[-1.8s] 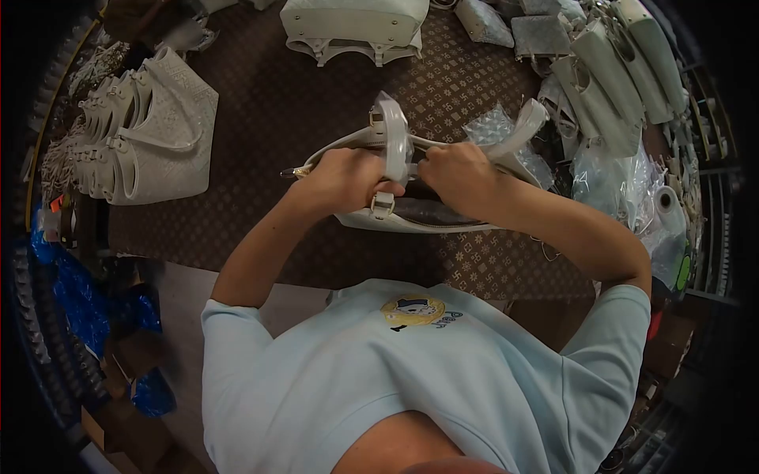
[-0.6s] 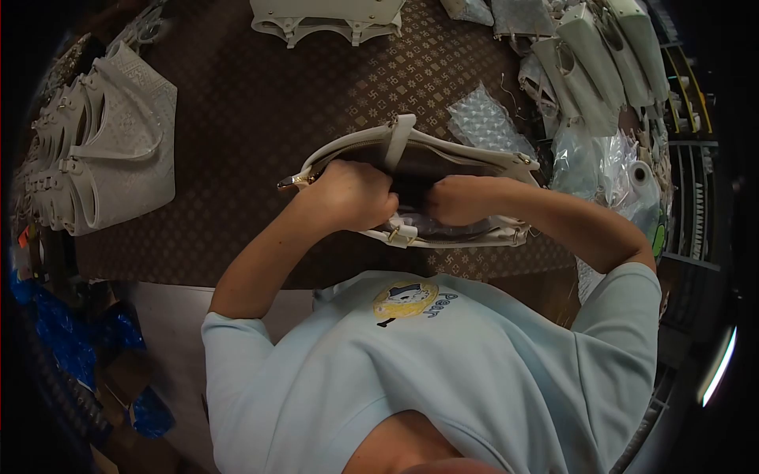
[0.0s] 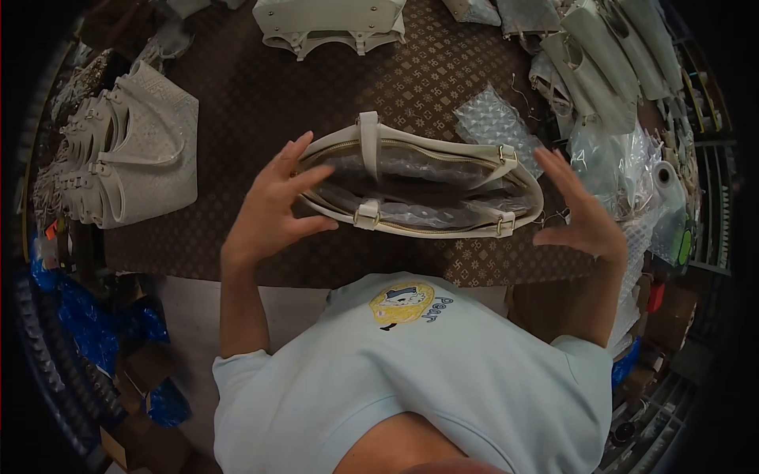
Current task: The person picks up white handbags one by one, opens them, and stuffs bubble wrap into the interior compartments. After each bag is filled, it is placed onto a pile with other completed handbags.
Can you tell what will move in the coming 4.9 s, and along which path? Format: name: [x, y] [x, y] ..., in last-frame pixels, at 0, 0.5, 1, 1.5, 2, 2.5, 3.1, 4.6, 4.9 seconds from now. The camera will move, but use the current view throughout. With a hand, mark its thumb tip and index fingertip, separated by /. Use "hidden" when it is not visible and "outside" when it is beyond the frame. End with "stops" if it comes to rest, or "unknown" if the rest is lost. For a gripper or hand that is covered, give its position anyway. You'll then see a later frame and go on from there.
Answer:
white handbag: [417, 187] [432, 184] [427, 155] outside outside outside stops
white handbag: [152, 148] [152, 148] [152, 148] [152, 148] [152, 148] [162, 142] [360, 228] [424, 244] [423, 244]
left hand: [329, 209]/[327, 176] [332, 196]/[323, 154] [320, 203]/[308, 189] outside [173, 132]/[156, 125] [127, 159]/[127, 157] [299, 234]/[297, 214] [362, 252]/[365, 211] [338, 240]/[345, 210]
right hand: [527, 234]/[527, 155] [501, 229]/[517, 180] [539, 186]/[532, 176] outside outside [401, 62]/[392, 51] [421, 194]/[416, 152] [446, 238]/[450, 238] [430, 247]/[434, 241]

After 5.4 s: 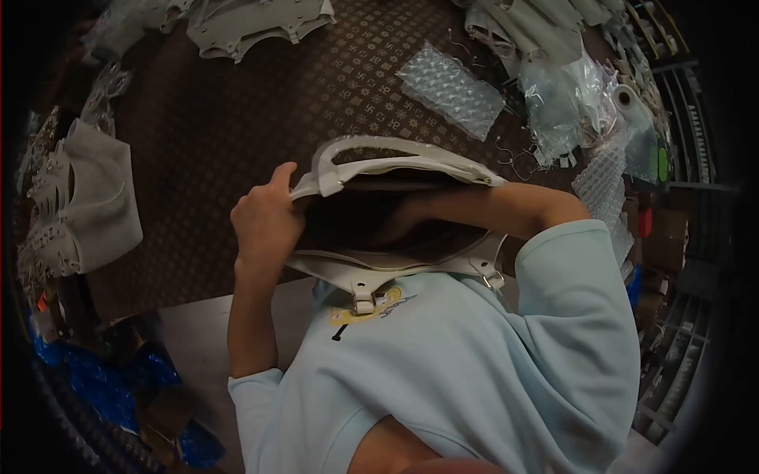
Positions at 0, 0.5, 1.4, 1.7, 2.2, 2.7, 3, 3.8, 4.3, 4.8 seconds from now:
white handbag: [391, 219] [356, 114] [361, 110] stops
long bubble wrap strip: [602, 190] [602, 190] [621, 199] [615, 191] [543, 224] [528, 272] [468, 280] [599, 239] [554, 244] [563, 257]
bunch of torn bubble wrap sheets: hidden hidden hidden hidden hidden hidden hidden [396, 346] [416, 293] [414, 327]
left hand: [293, 197]/[289, 169] [281, 136]/[274, 127] [557, 194]/[546, 181] [572, 200]/[564, 176] [376, 250]/[346, 235] [478, 263]/[481, 226] [474, 241]/[471, 240] [452, 242]/[434, 237] [386, 255]/[341, 235] [514, 242]/[514, 214]
right hand: [377, 231]/[353, 214] [530, 160]/[522, 145] [577, 182]/[588, 187] [555, 209]/[561, 196] [543, 177]/[562, 151] [491, 236]/[497, 226] [482, 236]/[485, 231] [501, 245]/[491, 214] [518, 199]/[516, 193] [523, 218]/[520, 210]

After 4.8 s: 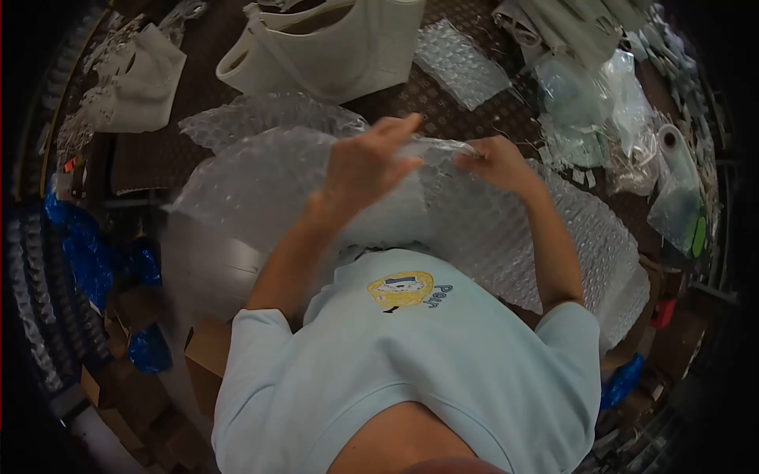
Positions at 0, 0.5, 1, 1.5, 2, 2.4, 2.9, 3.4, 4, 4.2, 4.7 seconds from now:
long bubble wrap strip: [486, 213] [399, 200] [406, 227] [405, 221] [417, 226] [421, 227] [419, 230] [449, 191] [495, 203] [440, 171] [436, 174]
bunch of torn bubble wrap sheets: [255, 196] [269, 174] [306, 214] [311, 217] [319, 218] [323, 218] [324, 220] [263, 235] [244, 208] [304, 209] [246, 216]
left hand: [419, 172]/[417, 132] [407, 166]/[411, 166] [285, 167]/[286, 160] [288, 179]/[291, 174] [299, 177]/[302, 171] [304, 177]/[306, 174] [306, 179]/[307, 175] [213, 205]/[216, 208] [383, 174]/[363, 123] [341, 139]/[335, 147] [184, 143]/[176, 142]
right hand: [462, 170]/[464, 164] [437, 173]/[435, 169] [355, 228]/[367, 229] [346, 227]/[363, 220] [352, 227]/[371, 218] [361, 224]/[369, 220] [353, 226]/[371, 218] [460, 106]/[459, 112] [415, 130]/[419, 122] [446, 163]/[444, 124] [488, 159]/[493, 163]

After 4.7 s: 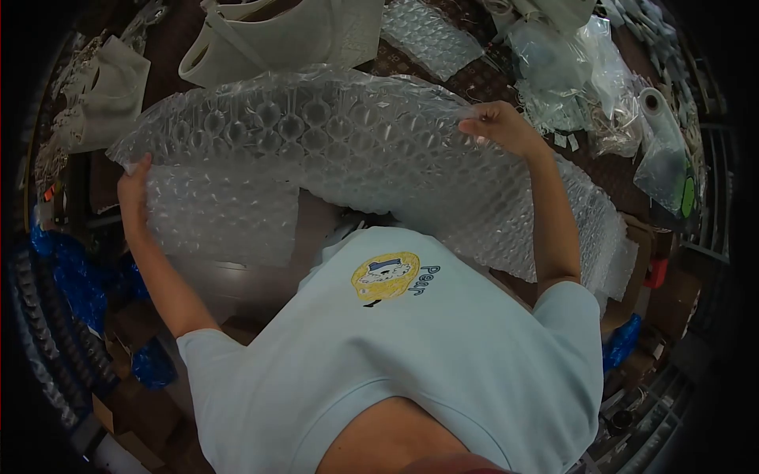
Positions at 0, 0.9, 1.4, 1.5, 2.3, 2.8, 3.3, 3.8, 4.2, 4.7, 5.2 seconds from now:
long bubble wrap strip: [403, 148] [499, 195] [502, 166] [495, 173] [511, 169] [412, 169] [427, 176] [494, 217] [504, 232] [510, 195] [432, 180]
bunch of torn bubble wrap sheets: [219, 216] [226, 206] [99, 188] [91, 157] [165, 116] stops
bunch of torn bubble wrap sheets: hidden hidden hidden hidden hidden hidden hidden hidden [304, 180] [213, 233] [240, 233]
left hand: [147, 152]/[140, 152] [133, 202]/[138, 195] unknown
right hand: [459, 127]/[465, 132] [548, 129]/[541, 131] [512, 63]/[521, 72] [490, 77]/[503, 89] [339, 109]/[346, 96] [482, 146]/[486, 139] [457, 144]/[462, 145] [427, 158]/[437, 147] [338, 281]/[340, 268] [330, 152]/[337, 139] [471, 153]/[478, 153]

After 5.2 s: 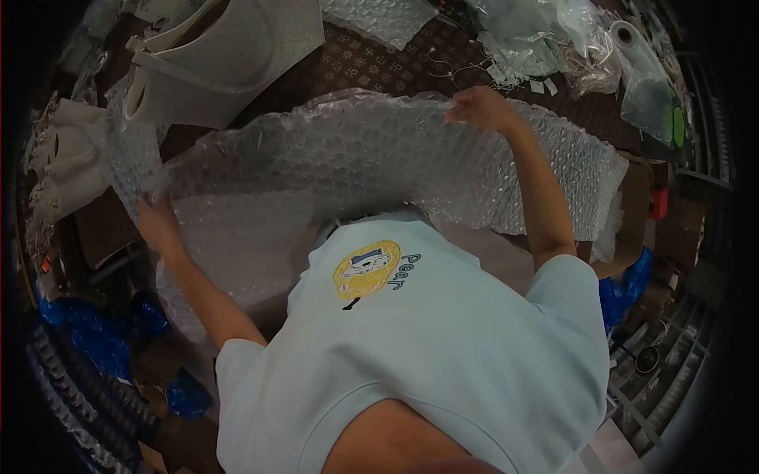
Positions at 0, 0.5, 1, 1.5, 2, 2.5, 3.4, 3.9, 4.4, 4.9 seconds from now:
long bubble wrap strip: [415, 154] [485, 178] [513, 124] [427, 144] [417, 141] [507, 175] [529, 138] [439, 143] [514, 171] [530, 117]
bunch of torn bubble wrap sheets: [237, 249] [233, 235] [223, 256] [248, 256] [240, 271] [161, 218] [185, 239] [200, 289] [201, 197] [221, 277]
left hand: [165, 193]/[142, 194] [381, 139]/[380, 134] [143, 281]/[141, 280] [243, 164]/[241, 159] [170, 193]/[170, 197] [398, 138]/[402, 114] [356, 161]/[337, 120] [192, 178]/[187, 175] [410, 140]/[416, 118] [143, 228]/[148, 221]
right hand: [449, 118]/[456, 116] [403, 132]/[416, 128] [570, 46]/[559, 48] [404, 115]/[399, 79] [475, 107]/[480, 108] [432, 132]/[439, 129] [320, 155]/[316, 143] [484, 111]/[491, 114] [434, 131]/[449, 125] [618, 69]/[609, 71]

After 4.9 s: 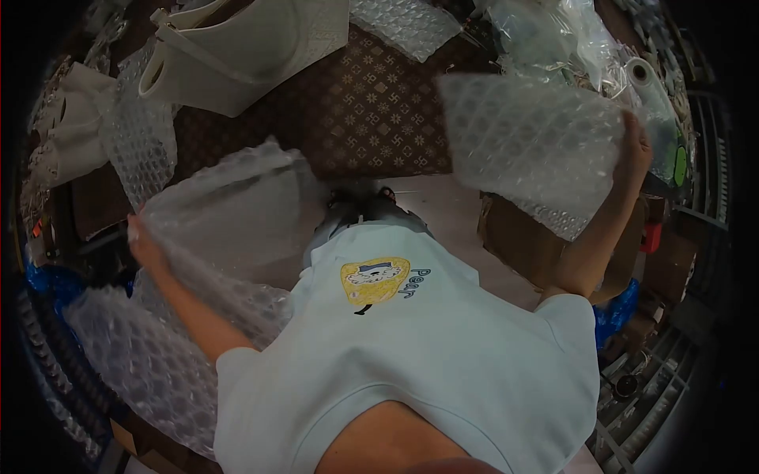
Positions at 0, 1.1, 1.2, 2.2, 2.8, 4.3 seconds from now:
long bubble wrap strip: [534, 148] [441, 164] [429, 155] [531, 162] [444, 159] [550, 160]
bunch of torn bubble wrap sheets: [208, 273] [237, 255] [242, 266] [236, 264] [260, 234] [240, 229]
left hand: [135, 216]/[140, 209] [176, 174]/[153, 159] [205, 187]/[170, 149] [208, 208]/[179, 174] [207, 145]/[207, 147] [167, 185]/[167, 188]
right hand: [631, 112]/[621, 111] [475, 135]/[484, 135] [468, 136]/[475, 134] [511, 88]/[505, 81] [500, 142]/[495, 122] [647, 128]/[641, 131]

